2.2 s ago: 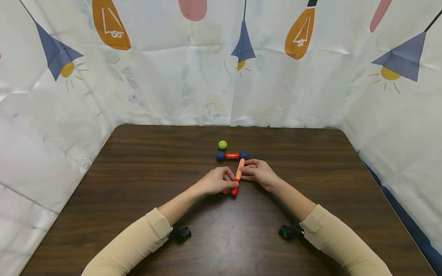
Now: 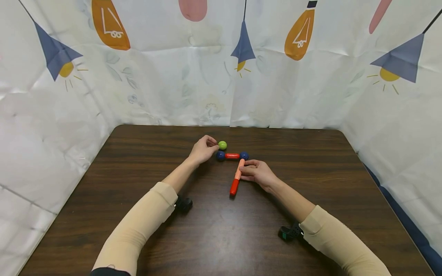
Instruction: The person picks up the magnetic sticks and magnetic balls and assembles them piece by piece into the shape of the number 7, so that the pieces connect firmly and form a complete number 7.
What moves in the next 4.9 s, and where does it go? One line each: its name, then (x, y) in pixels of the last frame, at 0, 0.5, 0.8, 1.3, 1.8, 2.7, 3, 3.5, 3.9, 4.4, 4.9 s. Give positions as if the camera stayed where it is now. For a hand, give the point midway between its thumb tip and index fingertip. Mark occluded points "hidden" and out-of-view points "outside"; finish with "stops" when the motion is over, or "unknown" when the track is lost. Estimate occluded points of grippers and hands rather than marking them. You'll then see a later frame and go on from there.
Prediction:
green magnetic ball: (222, 145) (222, 145) (222, 145) (224, 144) (225, 145) (223, 142) (225, 142) (227, 148) (229, 156) (230, 161) (231, 168)
left hand: (210, 145) (211, 142) (213, 142) (218, 143) (220, 144) (219, 141) (220, 142) (222, 148) (224, 156) (225, 162) (227, 169)

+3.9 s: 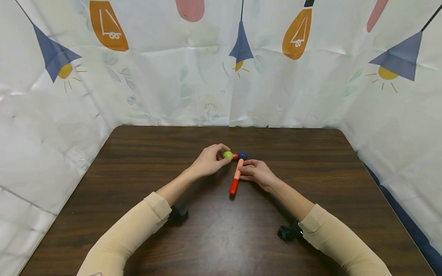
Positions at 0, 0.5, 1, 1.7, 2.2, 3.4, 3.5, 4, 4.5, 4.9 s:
green magnetic ball: (228, 156) (228, 161) (230, 168) (230, 172) (229, 176) (229, 188) (229, 188) (230, 188) (229, 188) (225, 193)
left hand: (223, 156) (224, 162) (226, 169) (226, 174) (225, 177) (223, 190) (224, 190) (224, 191) (223, 190) (219, 196)

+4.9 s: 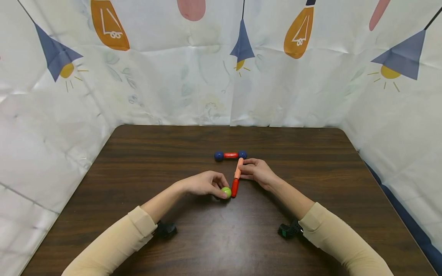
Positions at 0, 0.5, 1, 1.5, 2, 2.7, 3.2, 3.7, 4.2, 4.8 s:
green magnetic ball: (226, 192) (228, 190) (230, 186) (231, 185) (229, 184) (227, 190) (227, 193) stops
left hand: (220, 195) (223, 192) (224, 188) (225, 187) (223, 185) (221, 191) stops

